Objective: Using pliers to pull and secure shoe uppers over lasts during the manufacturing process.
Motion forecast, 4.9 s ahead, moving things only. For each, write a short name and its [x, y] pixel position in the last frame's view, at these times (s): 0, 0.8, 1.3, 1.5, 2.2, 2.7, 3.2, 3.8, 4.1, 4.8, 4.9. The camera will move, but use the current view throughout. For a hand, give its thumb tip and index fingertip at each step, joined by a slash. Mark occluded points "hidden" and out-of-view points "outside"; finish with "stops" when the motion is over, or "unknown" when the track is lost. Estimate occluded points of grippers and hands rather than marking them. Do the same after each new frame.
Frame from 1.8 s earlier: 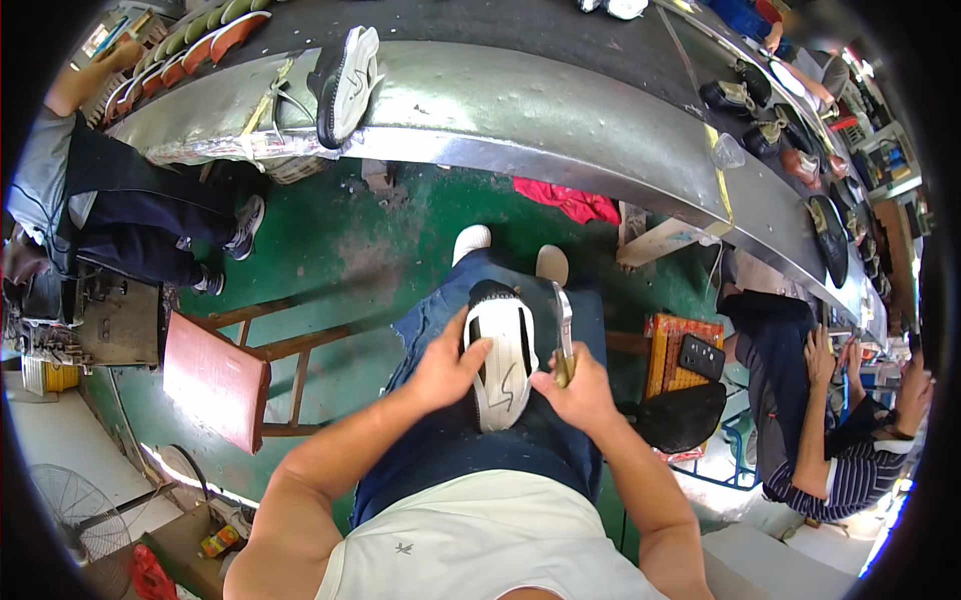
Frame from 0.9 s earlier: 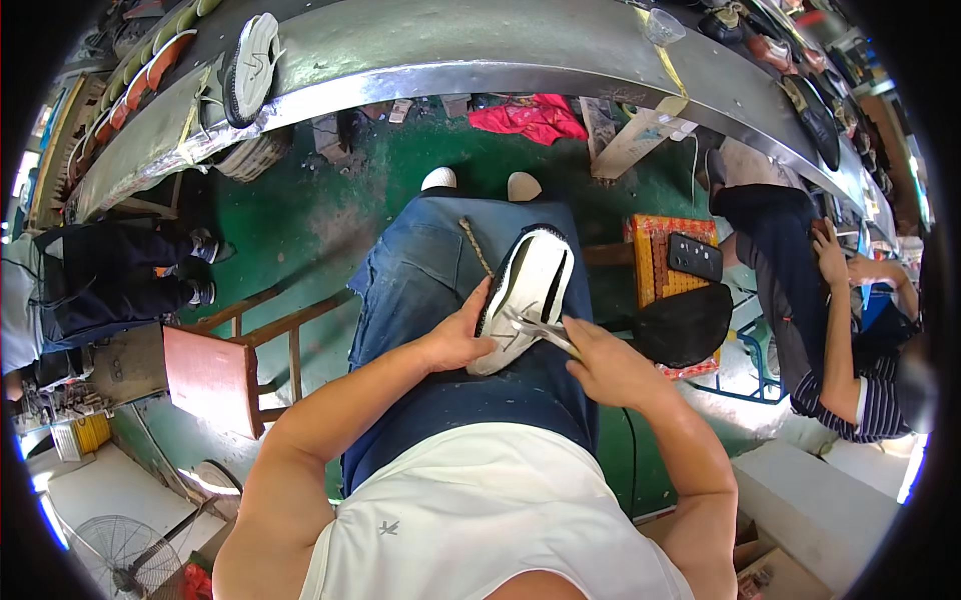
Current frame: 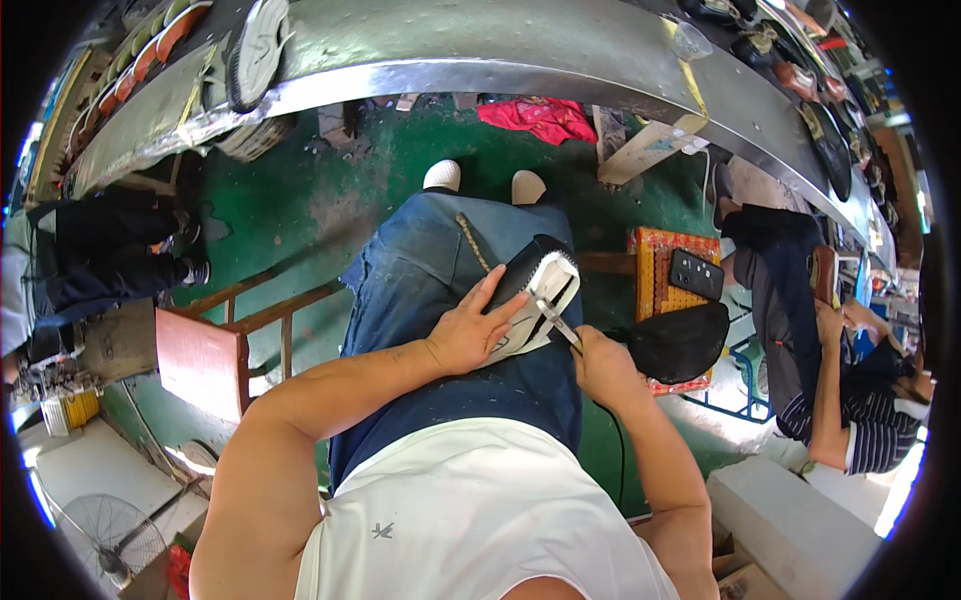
metal lasting pliers: [557, 321] [552, 319] [574, 330] [543, 335] [532, 321] [538, 319] [540, 265] [566, 305] [559, 300] [564, 267] [560, 276]
black shoe on a last: [530, 297] [522, 296] [506, 309] [509, 307] [511, 301] [513, 300] [513, 301] [493, 286] [503, 17] outside outside
left hand: [504, 322]/[521, 288] [482, 355]/[479, 279] [516, 284]/[505, 249] [479, 318]/[483, 297] [497, 306]/[488, 265] [498, 306]/[512, 262] [499, 314]/[490, 264] [462, 316]/[462, 271] [466, 16]/outside [268, 24]/[251, 21] [266, 20]/[257, 28]
right hand: [574, 349]/[583, 337] [554, 349]/[560, 345] [572, 374]/[569, 352] [562, 375]/[559, 339] [547, 354]/[551, 333] [535, 343]/[525, 346] [547, 297]/[553, 311] [565, 328]/[557, 337] [567, 315]/[553, 329] [579, 281]/[558, 300] [572, 291]/[554, 309]

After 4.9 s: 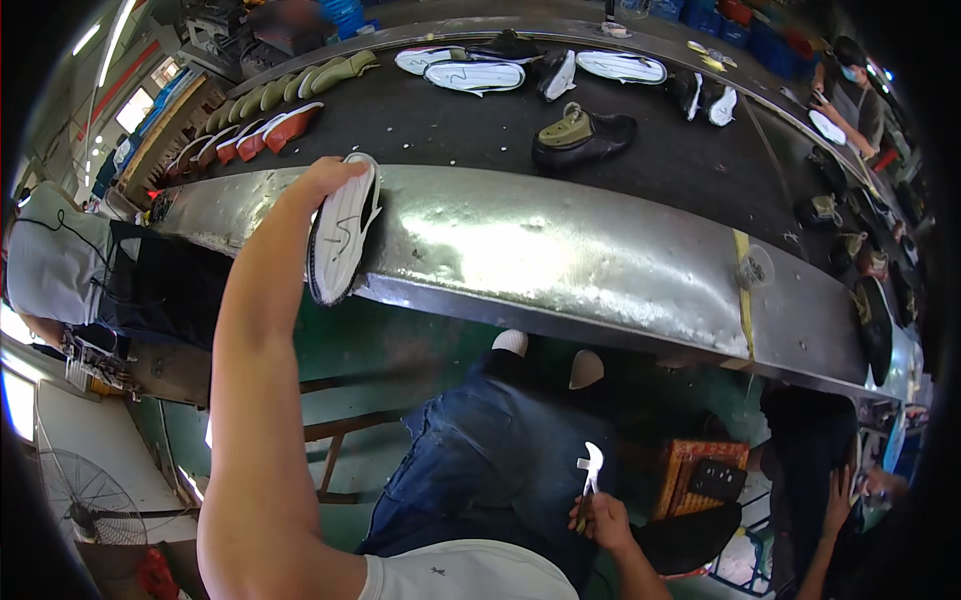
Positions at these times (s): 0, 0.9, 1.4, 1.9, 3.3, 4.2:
metal lasting pliers: [590, 478] [534, 512] [531, 484] [542, 463] [592, 481] [535, 525]
black shoe on a last: [344, 229] [499, 499] [494, 488] [502, 487] [536, 496] [547, 489]
left hand: [369, 175]/[361, 174] [505, 472]/[517, 436] [496, 459]/[510, 433] [505, 454]/[516, 424] [518, 489]/[534, 477] [509, 462]/[531, 464]
right hand: [597, 495]/[578, 504] [531, 535]/[520, 535] [533, 508]/[543, 493] [534, 503]/[542, 500] [556, 506]/[567, 493] [539, 552]/[552, 542]

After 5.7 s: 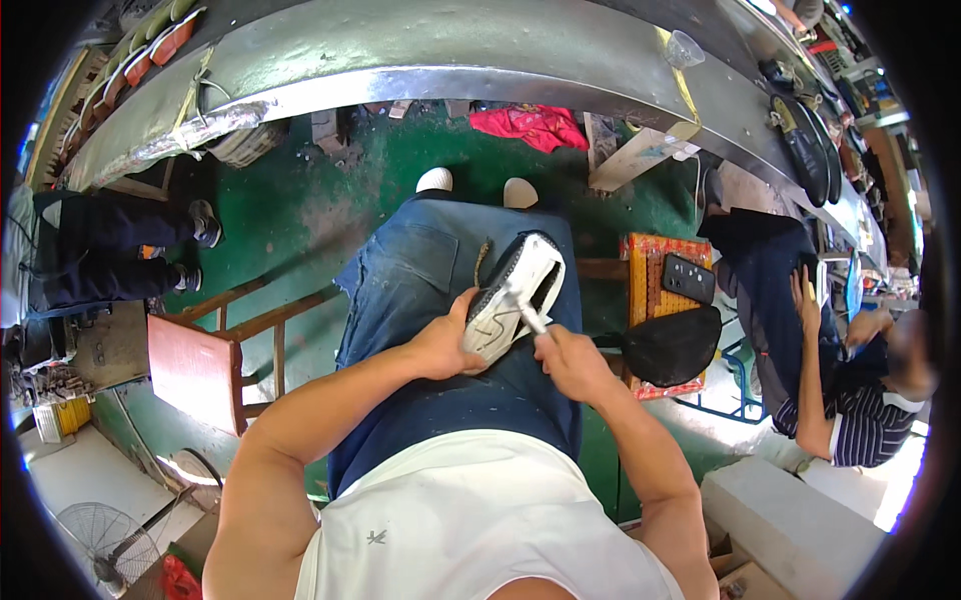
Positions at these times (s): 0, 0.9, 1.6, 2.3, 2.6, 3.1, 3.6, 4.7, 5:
metal lasting pliers: [530, 315] [533, 330] [545, 321] [562, 324] [534, 277] [537, 313] [567, 324] [626, 91] [631, 99]
black shoe on a last: [514, 300] [507, 313] [509, 309] [507, 305] [508, 308] [509, 307] [484, 173] [514, 3] [513, 3]
left hand: [482, 358]/[469, 286] [480, 308]/[474, 287] [498, 323]/[483, 266] [499, 312]/[512, 270] [502, 322]/[507, 276] [496, 349]/[480, 281] [423, 165]/[489, 170] outside [525, 14]/outside
right hand: [540, 345]/[547, 342] [554, 360]/[555, 329] [569, 345]/[569, 310] [560, 337]/[552, 349] [545, 295]/[559, 310] [542, 331]/[554, 330] [566, 335]/[559, 351] [634, 109]/[652, 89] [564, 48]/[574, 31]

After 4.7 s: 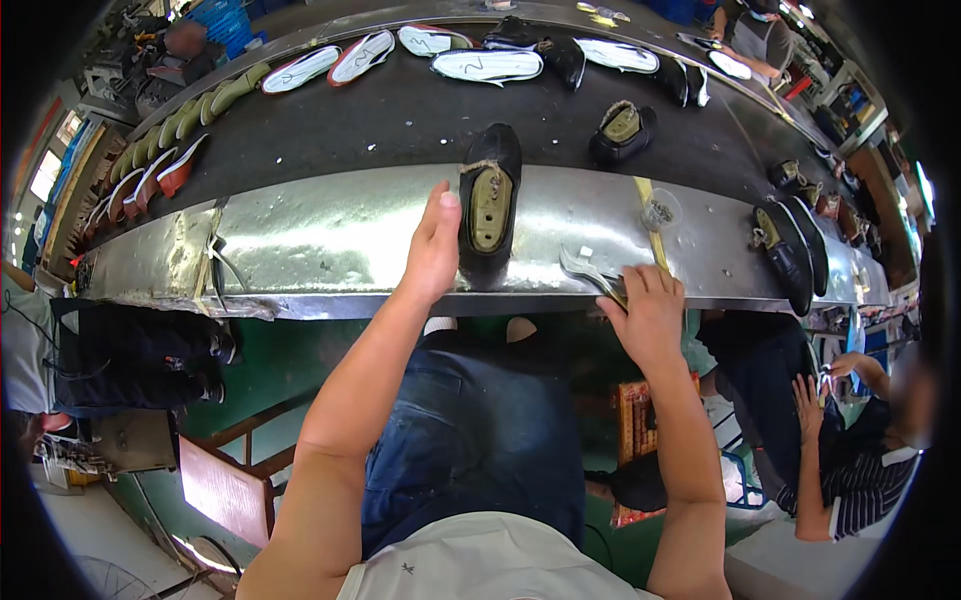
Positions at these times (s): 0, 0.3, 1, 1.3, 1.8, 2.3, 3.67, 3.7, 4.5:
black shoe on a last: [490, 202] [486, 206] [501, 295] [514, 226] [585, 89] [621, 167] stops
black shoe on a last: [512, 34] [512, 34] [512, 34] [512, 34] [512, 34] [512, 34] [499, 71] [491, 85] [475, 484]
black shoe on a last: [486, 66] [486, 66] [486, 66] [486, 66] [486, 66] [519, 70] [290, 241] stops
left hand: [453, 195]/[455, 187] [499, 219]/[463, 178] [488, 219]/[515, 221] [534, 264]/[489, 217] [593, 130]/[572, 102] [496, 70]/[463, 55] [317, 271]/[308, 228] [331, 258]/[327, 218] [488, 476]/[468, 419]
right hand: [606, 301]/[623, 276] [538, 254]/[548, 226] [559, 239]/[530, 226] [574, 220]/[559, 203] [656, 253]/[663, 227] [535, 53]/[542, 37] [605, 68]/[583, 64] [611, 97]/[585, 86] [500, 424]/[494, 414]

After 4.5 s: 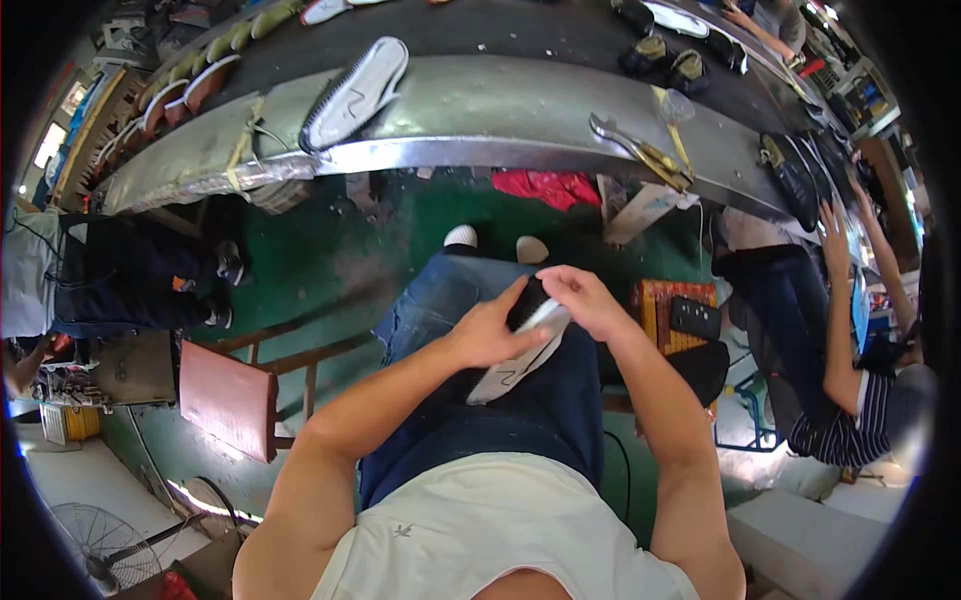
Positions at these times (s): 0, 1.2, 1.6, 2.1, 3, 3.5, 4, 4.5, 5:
metal lasting pliers: [638, 150] [638, 150] [638, 150] [638, 150] [638, 150] [638, 150] [548, 289] [550, 291] [529, 280]
black shoe on a last: [521, 342] [496, 361] [515, 376] [521, 354] [511, 332] [501, 307] [510, 328] stops
left hand: [536, 330]/[514, 278] [464, 348]/[460, 344] [469, 349]/[490, 358] [474, 348]/[501, 329] [439, 291]/[438, 297] [516, 311]/[513, 243] [524, 297]/[522, 261] [528, 300]/[531, 267] [511, 294]/[513, 265]
right hand: [548, 279]/[539, 277] [511, 375]/[498, 334] [554, 394]/[541, 354] [561, 375]/[546, 340] [553, 340]/[533, 306] [647, 196]/[640, 148] [536, 323]/[554, 299] [535, 333]/[556, 293] [532, 300]/[535, 274]

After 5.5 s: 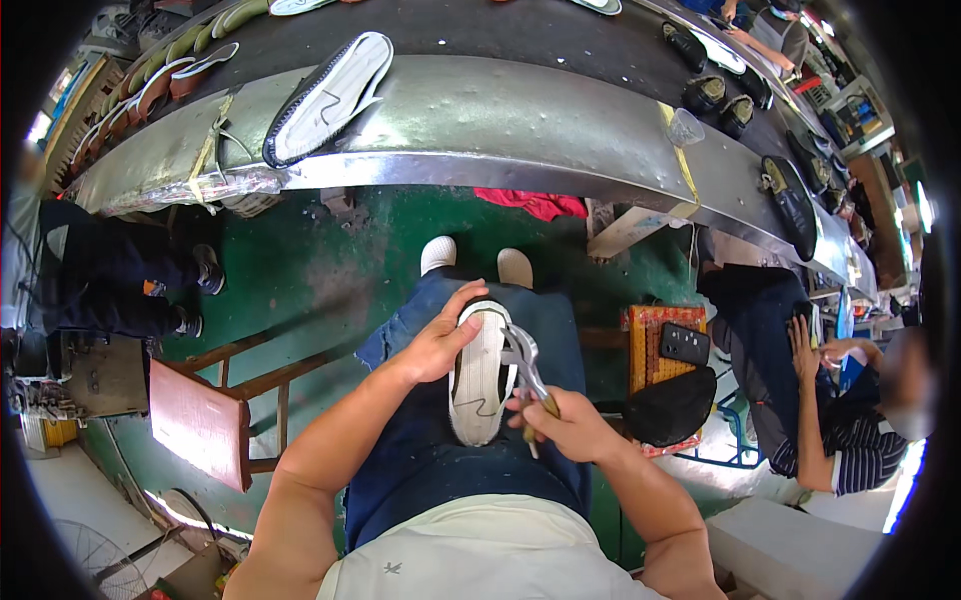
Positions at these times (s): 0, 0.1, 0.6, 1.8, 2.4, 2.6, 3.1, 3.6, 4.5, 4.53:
metal lasting pliers: [533, 382] [526, 378] [504, 342] hidden [530, 434] [530, 434] [530, 434] [530, 434] [534, 402] [533, 402]
black shoe on a last: [479, 372] [481, 373] [470, 369] [521, 381] [526, 334] [524, 334] [522, 325] [512, 296] [522, 386] [521, 386]
left hand: [478, 320]/[486, 291] [482, 324]/[489, 296] [460, 318]/[464, 291] [501, 347]/[505, 317] [528, 372]/[511, 293] [529, 381]/[522, 319] [529, 367]/[521, 315] [512, 341]/[486, 276] [486, 423]/[498, 366] [488, 421]/[497, 367]
right hand: [527, 403]/[517, 400] [517, 399]/[505, 398] [504, 362]/[511, 350] [543, 373]/[519, 378] [555, 314]/[548, 324] [541, 339]/[546, 320] [536, 323]/[520, 289] [533, 393]/[554, 327] [563, 431]/[568, 408] [564, 430]/[570, 407]

